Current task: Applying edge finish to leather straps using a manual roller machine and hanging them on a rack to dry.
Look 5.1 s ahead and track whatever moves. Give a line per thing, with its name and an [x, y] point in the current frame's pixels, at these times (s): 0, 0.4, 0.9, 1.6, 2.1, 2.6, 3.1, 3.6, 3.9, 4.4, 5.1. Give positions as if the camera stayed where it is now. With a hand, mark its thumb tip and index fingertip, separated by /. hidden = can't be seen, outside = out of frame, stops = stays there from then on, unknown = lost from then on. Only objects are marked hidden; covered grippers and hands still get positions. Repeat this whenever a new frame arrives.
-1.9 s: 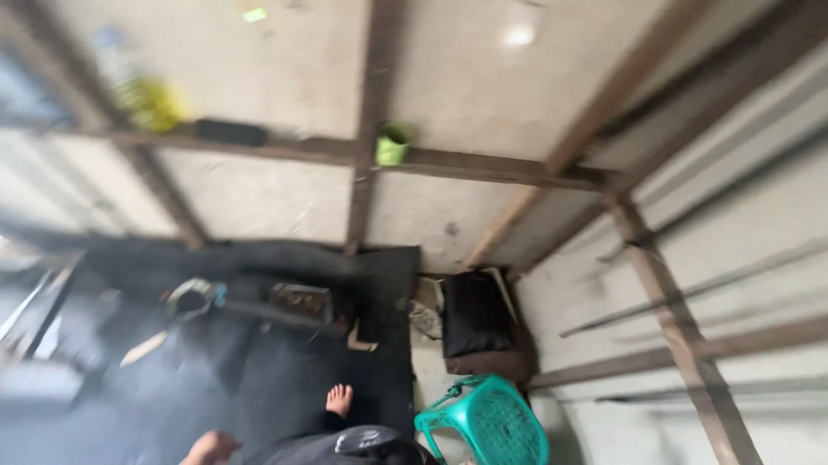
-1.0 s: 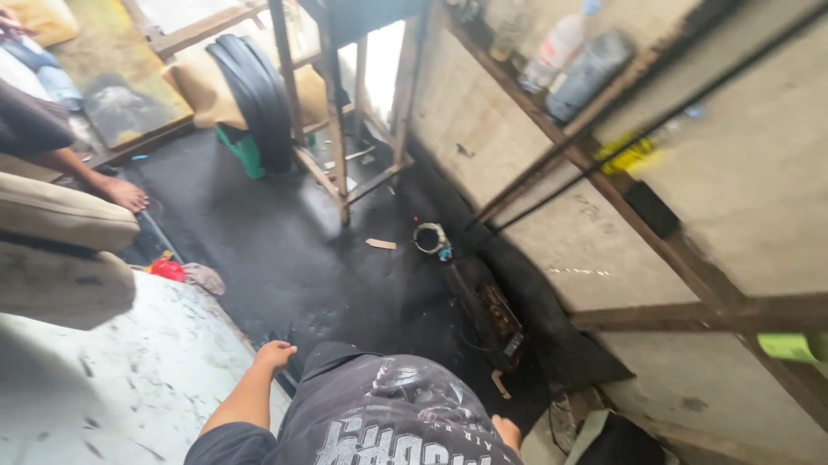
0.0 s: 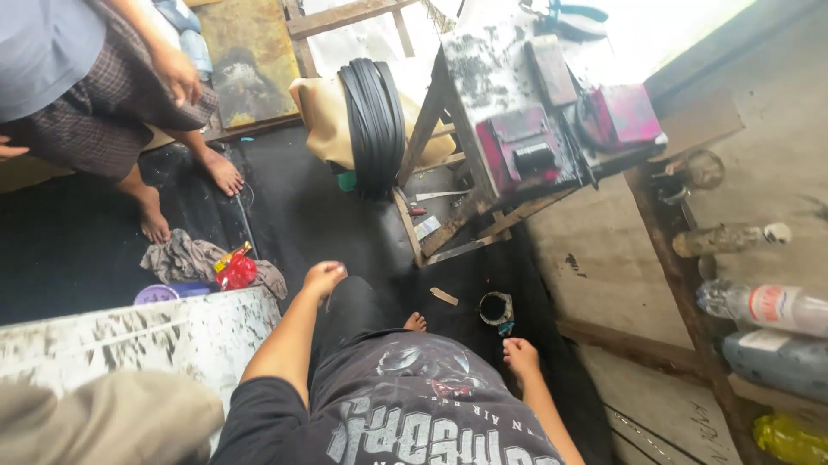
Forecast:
black leather strap: hidden hidden hidden [381, 139] [401, 169] [447, 117] [513, 63] [553, 81] [519, 12] [489, 12] [486, 10]
left hand: [344, 268]/[340, 264] [372, 124]/[371, 121] [383, 95]/[370, 94] [372, 108]/[378, 109] [389, 145]/[406, 130] [423, 9]/outside outside [517, 6]/outside [569, 120]/[609, 88] [582, 115]/[588, 115] [559, 112]/[574, 99]
right hand: [504, 343]/[504, 344] [452, 328]/[453, 334] [403, 303]/[405, 310] [423, 277]/[427, 274] [402, 210]/[400, 195] [464, 296]/[478, 273] [565, 323]/[587, 306] [657, 221]/[670, 219] [625, 166]/[629, 159] [653, 170]/[620, 151] [586, 164]/[624, 149]

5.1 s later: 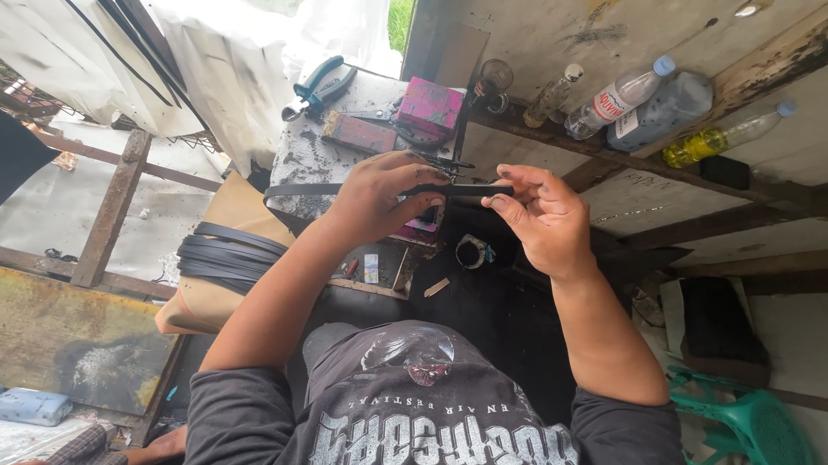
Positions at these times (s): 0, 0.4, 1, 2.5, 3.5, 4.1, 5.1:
black leather strap: [313, 189] [311, 189] [315, 184] [292, 175] [391, 176] [395, 181] [398, 186]
left hand: [441, 193]/[443, 180] [434, 193]/[436, 185] [431, 188]/[436, 180] [397, 177]/[399, 171] [366, 174]/[370, 169] [366, 181]/[369, 170] [375, 180]/[379, 178]
right hand: [493, 201]/[502, 169] [490, 201]/[500, 176] [528, 220]/[527, 209] [473, 181]/[472, 175] [447, 182]/[445, 175] [463, 178]/[451, 177] [465, 194]/[457, 181]

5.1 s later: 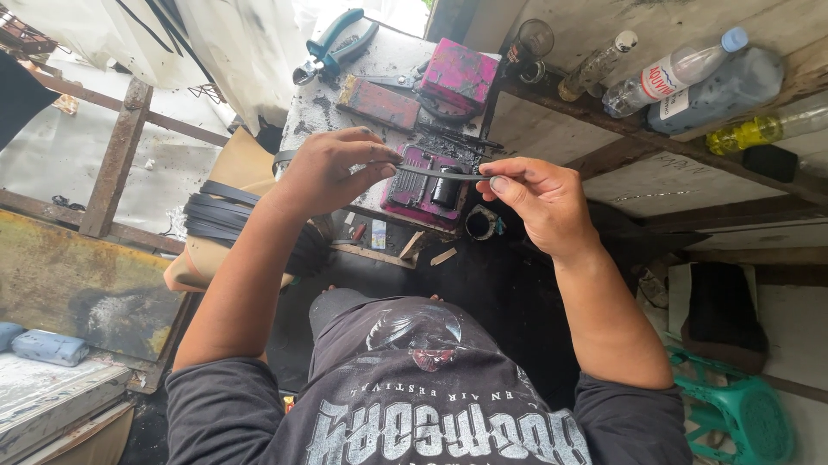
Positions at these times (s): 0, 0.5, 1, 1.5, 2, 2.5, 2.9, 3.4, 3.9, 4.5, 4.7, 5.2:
black leather strap: [420, 171] [423, 171] [422, 173] [422, 173] [425, 172] [422, 171] [425, 168] [428, 173] [414, 168] [376, 156] [371, 146] [360, 146]
left hand: [395, 162]/[399, 160] [394, 170]/[398, 160] [394, 169]/[395, 164] [396, 170]/[397, 166] [397, 164]/[392, 166] [404, 167]/[403, 154] [403, 164]/[405, 153] [403, 162]/[401, 164] [393, 161]/[395, 157] [319, 150]/[321, 140] [316, 136]/[318, 132] [310, 118]/[302, 136]
right hand: [494, 184]/[486, 169] [491, 190]/[494, 158] [491, 189]/[491, 161] [495, 191]/[493, 165] [494, 196]/[494, 180] [493, 191]/[504, 157] [491, 189]/[499, 160] [497, 175]/[491, 171] [469, 179]/[462, 173] [471, 175]/[462, 178] [464, 176]/[453, 177] [451, 170]/[437, 175]

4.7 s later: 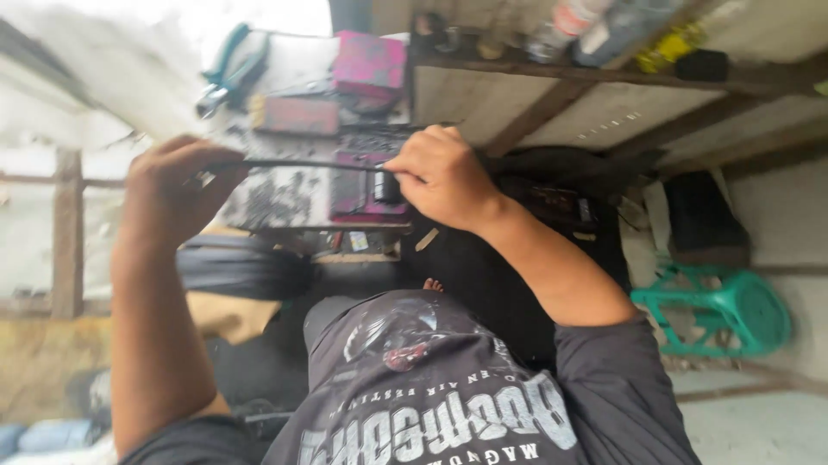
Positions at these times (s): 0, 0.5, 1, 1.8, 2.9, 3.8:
black leather strap: [298, 163] [287, 165] [310, 174] [415, 174] [323, 174] [430, 172]
left hand: [240, 168]/[240, 163] [227, 151]/[225, 171] [258, 165]/[254, 182] [369, 173]/[371, 174] [286, 170]/[283, 182] [388, 176]/[387, 176]
right hand: [402, 168]/[389, 172] [388, 164]/[375, 174] [407, 169]/[394, 177] [510, 176]/[497, 178] [410, 166]/[385, 172] [502, 171]/[486, 171]

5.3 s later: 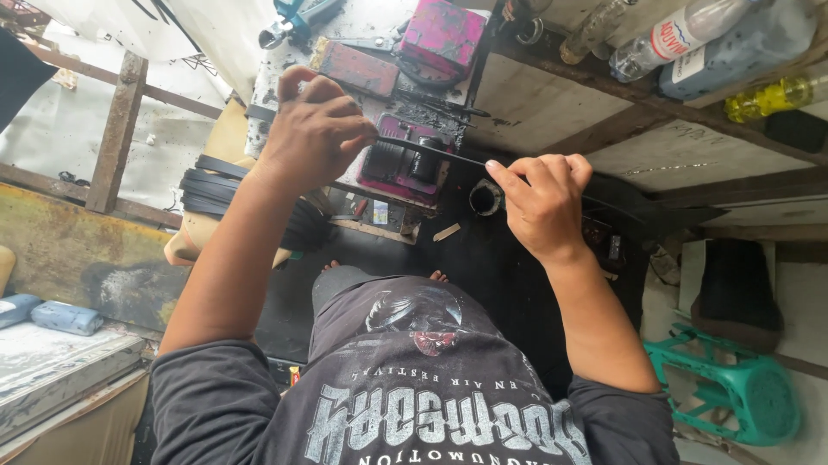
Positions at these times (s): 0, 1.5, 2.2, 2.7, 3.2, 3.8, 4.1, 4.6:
black leather strap: [420, 147] [372, 138] [437, 156] [489, 169] [462, 159] [379, 142] [409, 150] [471, 165]
left hand: [375, 129]/[367, 143] [316, 121]/[311, 128] [382, 136]/[378, 144] [432, 147]/[429, 144] [426, 147]/[430, 140] [315, 116]/[306, 136] [349, 131]/[343, 137] [404, 149]/[401, 153]
right hand: [518, 170]/[490, 168] [480, 158]/[448, 155] [536, 180]/[507, 176] [566, 188]/[549, 180] [514, 170]/[498, 157] [481, 160]/[452, 160] [507, 166]/[479, 168] [567, 189]/[538, 187]

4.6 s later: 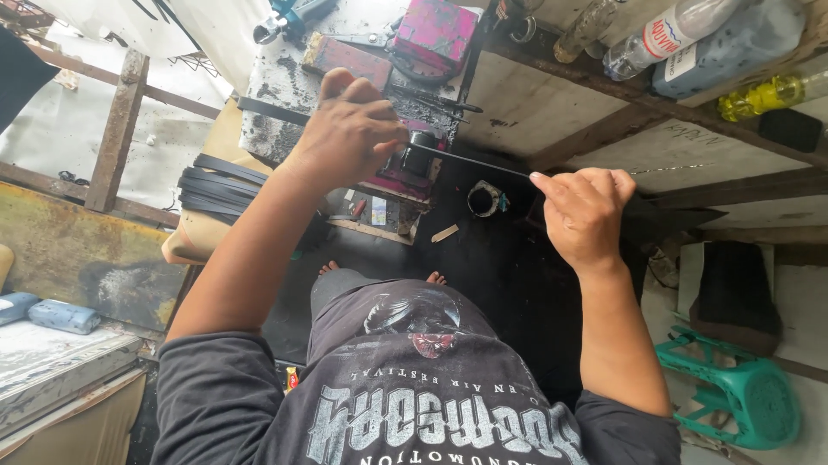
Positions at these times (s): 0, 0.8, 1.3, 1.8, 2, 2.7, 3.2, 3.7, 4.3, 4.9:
black leather strap: [466, 159] [474, 152] [382, 132] [415, 141] [441, 149] [501, 159] [467, 141] [381, 129] [443, 149] [508, 168]
left hand: [400, 142]/[397, 147] [428, 136]/[438, 133] [319, 111]/[310, 123] [347, 114]/[337, 131] [377, 124]/[364, 138] [438, 129]/[436, 135] [408, 122]/[414, 114] [301, 98]/[290, 115] [360, 119]/[350, 135] [422, 137]/[419, 138]
right hand: [561, 183]/[533, 180] [528, 160]/[510, 151] [482, 148]/[452, 147] [505, 157]/[477, 158] [532, 165]/[502, 167] [571, 175]/[550, 167] [523, 149]/[502, 143] [470, 143]/[442, 144] [524, 162]/[498, 164] [566, 184]/[553, 176]

